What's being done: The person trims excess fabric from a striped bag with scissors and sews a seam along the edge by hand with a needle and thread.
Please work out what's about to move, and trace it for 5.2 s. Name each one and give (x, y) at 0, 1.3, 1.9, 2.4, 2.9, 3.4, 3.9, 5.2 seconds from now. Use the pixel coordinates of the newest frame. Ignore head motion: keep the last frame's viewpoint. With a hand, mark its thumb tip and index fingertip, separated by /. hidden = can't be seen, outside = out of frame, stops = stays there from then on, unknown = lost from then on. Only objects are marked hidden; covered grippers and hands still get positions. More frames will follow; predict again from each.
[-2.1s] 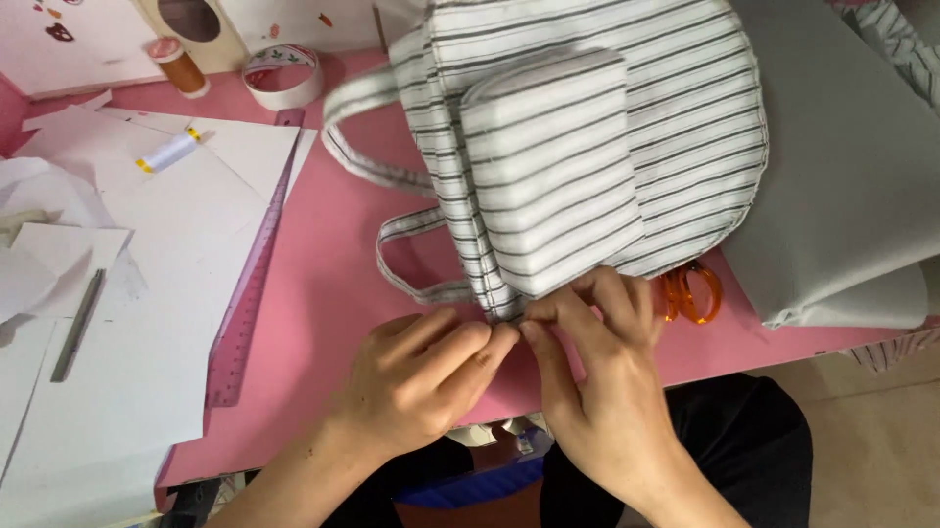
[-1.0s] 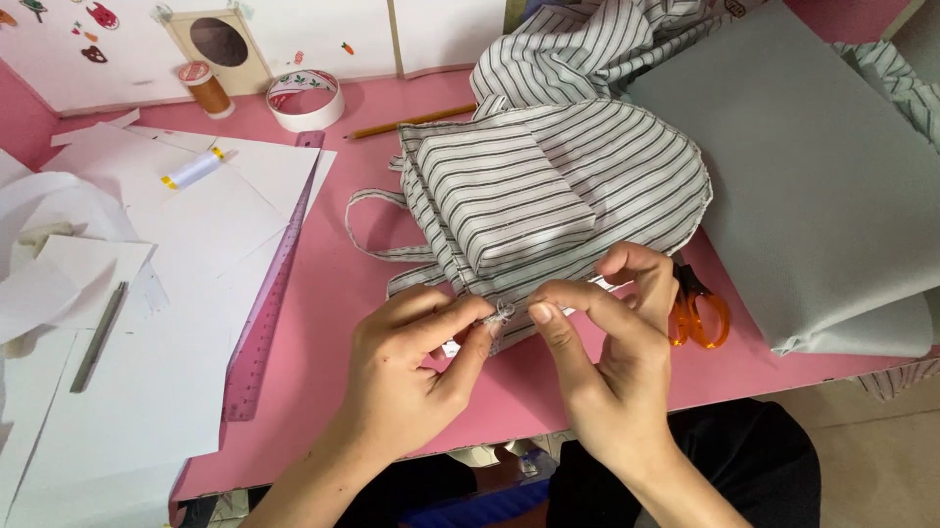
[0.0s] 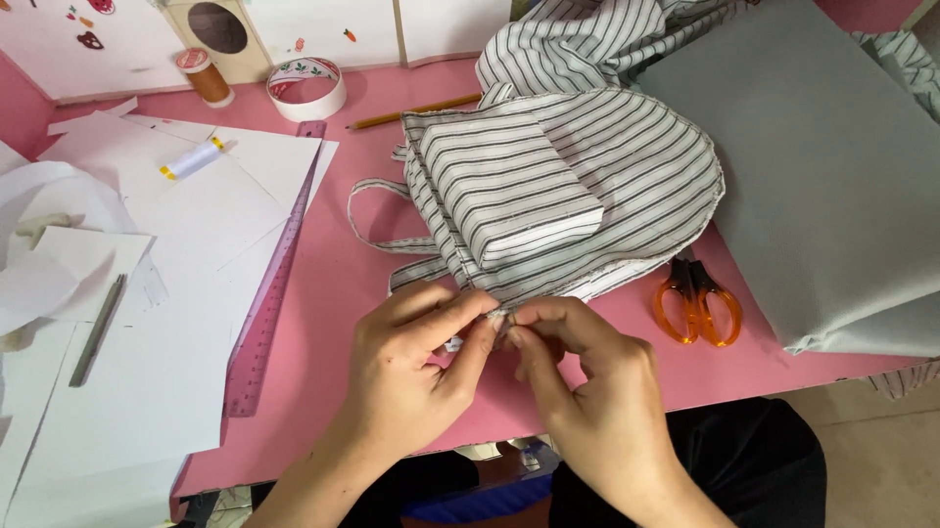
sewing needle with white thread: (508, 318) hidden (589, 311) (522, 327) (519, 326) (517, 328) (511, 325) (519, 328)
left hand: (487, 309)/(496, 311) (482, 305)/(494, 296) (482, 314)/(462, 326) (492, 315)/(489, 318) (494, 311)/(490, 319) (494, 315)/(489, 311) (490, 320)/(493, 315) (482, 250)/(445, 341)
right hand: (517, 336)/(513, 321) (537, 341)/(527, 334) (604, 318)/(595, 308) (540, 345)/(527, 326) (538, 337)/(523, 317) (541, 337)/(526, 335) (534, 335)/(516, 339) (527, 343)/(511, 332)

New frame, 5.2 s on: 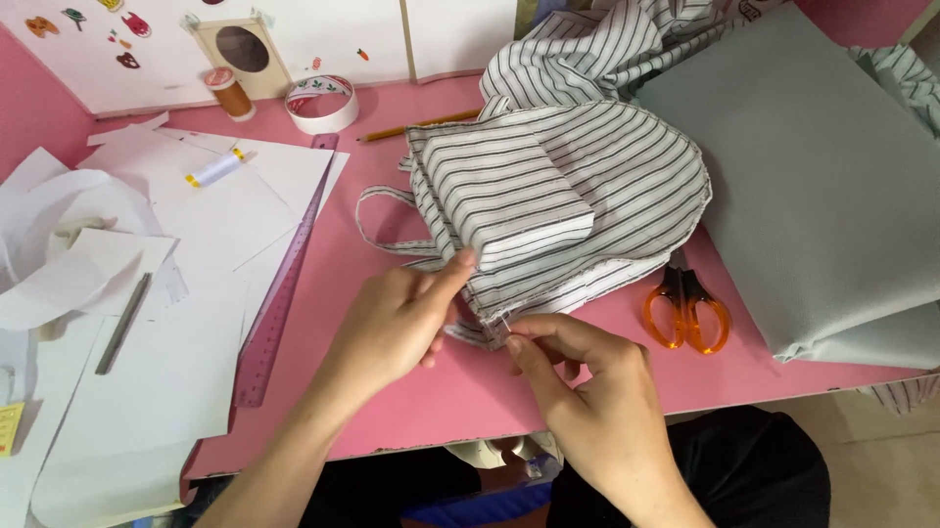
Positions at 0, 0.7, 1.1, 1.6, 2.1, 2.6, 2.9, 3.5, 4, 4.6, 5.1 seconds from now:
striped fabric backpack: (548, 208) (565, 172) (564, 182) (566, 184) (566, 186) (581, 197) (595, 198) (592, 188) (584, 192) (555, 182) (548, 188)
sewing needle with white thread: (505, 329) hidden hidden (491, 359) (491, 358) (492, 356) (492, 355) (494, 353) (487, 353) stops
left hand: (471, 254)/(435, 339) (490, 301)/(466, 326) (478, 341)/(462, 342) (485, 348)/(482, 378) (482, 347)/(482, 376) (488, 359)/(472, 382) (487, 360)/(467, 387) (482, 353)/(469, 387) (469, 369)/(466, 398) (471, 359)/(457, 397) (467, 369)/(446, 400)
right hand: (512, 342)/(498, 332) (514, 360)/(539, 321) (508, 366)/(518, 352) (497, 366)/(516, 345) (498, 369)/(514, 342) (506, 367)/(513, 355) (508, 366)/(512, 351) (503, 363)/(502, 348) (499, 365)/(489, 340) (499, 354)/(486, 341) (493, 364)/(493, 361)

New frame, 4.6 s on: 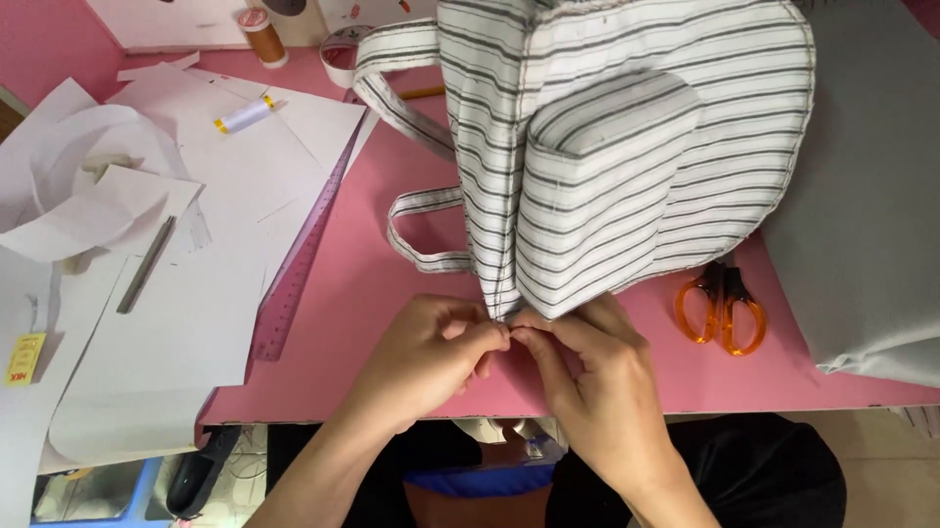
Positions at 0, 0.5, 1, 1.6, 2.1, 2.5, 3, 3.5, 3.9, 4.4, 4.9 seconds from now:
striped fabric backpack: (614, 154) (602, 160) (609, 156) (607, 156) (597, 160) (597, 155) (590, 151) (583, 152) (581, 151) (563, 169) (551, 187)
sewing needle with white thread: (510, 330) (514, 330) (520, 330) (509, 327) (523, 331) (520, 322) (521, 320) (515, 323) (506, 328) (530, 336) (592, 263)
left hand: (500, 335)/(484, 372) (494, 344)/(471, 373) (501, 321)/(495, 358) (492, 328)/(475, 368) (505, 323)/(462, 362) (489, 316)/(475, 356) (498, 308)/(483, 356) (499, 307)/(493, 348) (497, 307)/(491, 348) (490, 297)/(484, 334) (488, 307)/(465, 288)
right hand: (531, 333)/(518, 318) (522, 342)/(521, 339) (538, 341)/(531, 327) (527, 336)/(518, 320) (542, 337)/(535, 326) (541, 328)/(536, 313) (543, 326)/(538, 311) (534, 323)/(523, 312) (516, 342)/(514, 299) (564, 347)/(548, 343) (609, 277)/(598, 256)

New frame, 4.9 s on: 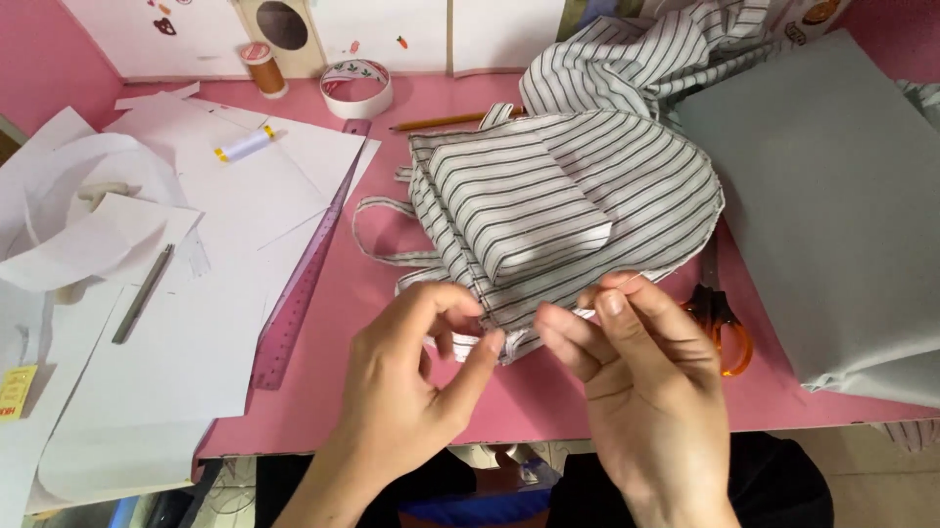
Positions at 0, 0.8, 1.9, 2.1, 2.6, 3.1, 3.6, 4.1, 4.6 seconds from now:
sewing needle with white thread: (595, 295) (558, 345) (549, 345) (548, 346) (538, 334) (528, 324) (568, 278) (569, 311) (550, 327)
left hand: (496, 337)/(474, 319) (523, 343)/(521, 323) (512, 336)/(518, 322) (512, 335)/(518, 320) (511, 336)/(518, 322) (505, 335)/(518, 335) (508, 339)/(514, 329) stops
right hand: (611, 307)/(600, 288) (556, 373)/(560, 354) (561, 363)/(555, 346) (560, 362)/(554, 342) (549, 343)/(537, 332) (538, 334)/(534, 326) (577, 282)/(571, 285) (585, 317)/(582, 308) (562, 330)/(552, 335)

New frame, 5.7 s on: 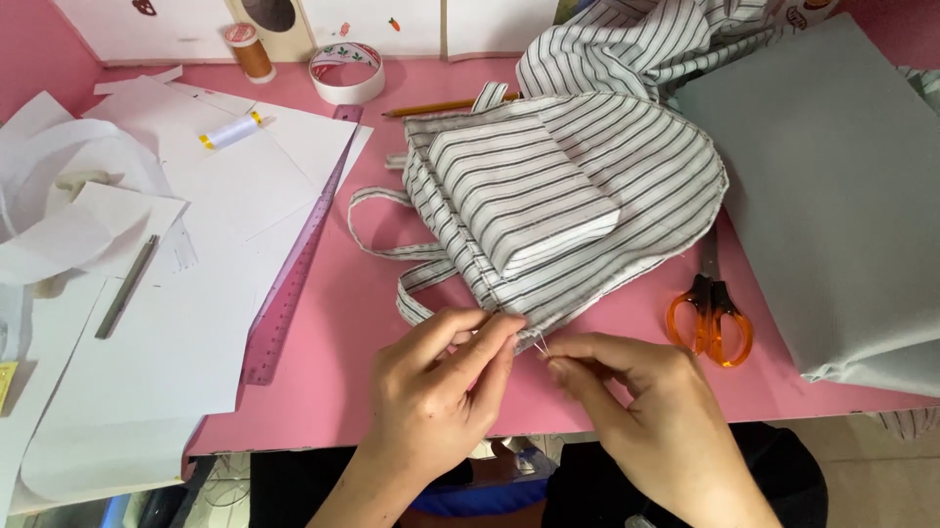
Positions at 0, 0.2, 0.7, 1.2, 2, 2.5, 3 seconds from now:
sewing needle with white thread: (543, 345) (538, 333) (602, 280) (554, 302) (552, 291) (566, 280) (543, 310)
right hand: (553, 370)/(535, 353) (552, 338)/(528, 335) (617, 285)/(606, 272) (562, 311)/(553, 295) (556, 295)/(541, 319) (558, 294)/(541, 319) (551, 314)/(534, 328)

